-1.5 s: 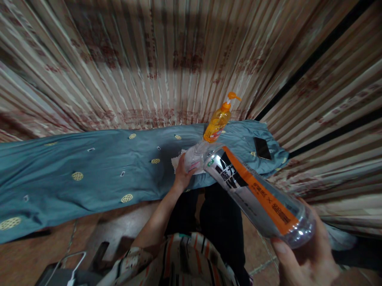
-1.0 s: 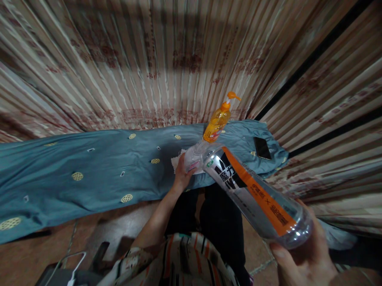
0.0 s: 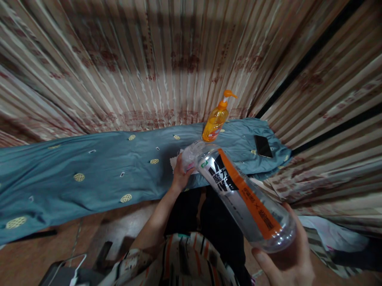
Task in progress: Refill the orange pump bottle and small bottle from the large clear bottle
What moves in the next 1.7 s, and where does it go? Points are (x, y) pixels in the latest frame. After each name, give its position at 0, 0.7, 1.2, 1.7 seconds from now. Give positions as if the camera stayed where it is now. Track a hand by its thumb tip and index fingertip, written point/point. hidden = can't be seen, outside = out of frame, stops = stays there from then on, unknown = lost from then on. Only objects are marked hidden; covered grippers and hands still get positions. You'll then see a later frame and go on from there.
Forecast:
large clear bottle with orange and silver label: (245, 198) (239, 201) (237, 200) (234, 200)
right hand: (250, 237)/(287, 207) (244, 239)/(276, 211) (239, 241)/(275, 209) (238, 243)/(273, 215)

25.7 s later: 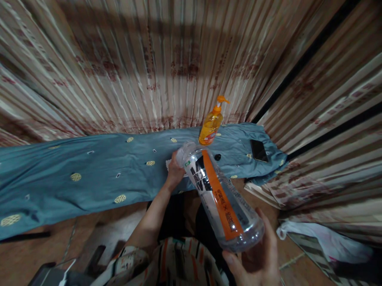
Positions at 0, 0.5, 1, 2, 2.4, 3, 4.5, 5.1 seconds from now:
right hand: (224, 241)/(258, 213) (223, 243)/(259, 215) (223, 242)/(259, 215) (224, 243)/(262, 213) (224, 243)/(257, 214) (226, 242)/(260, 214) (223, 236)/(269, 211) (224, 237)/(271, 211)

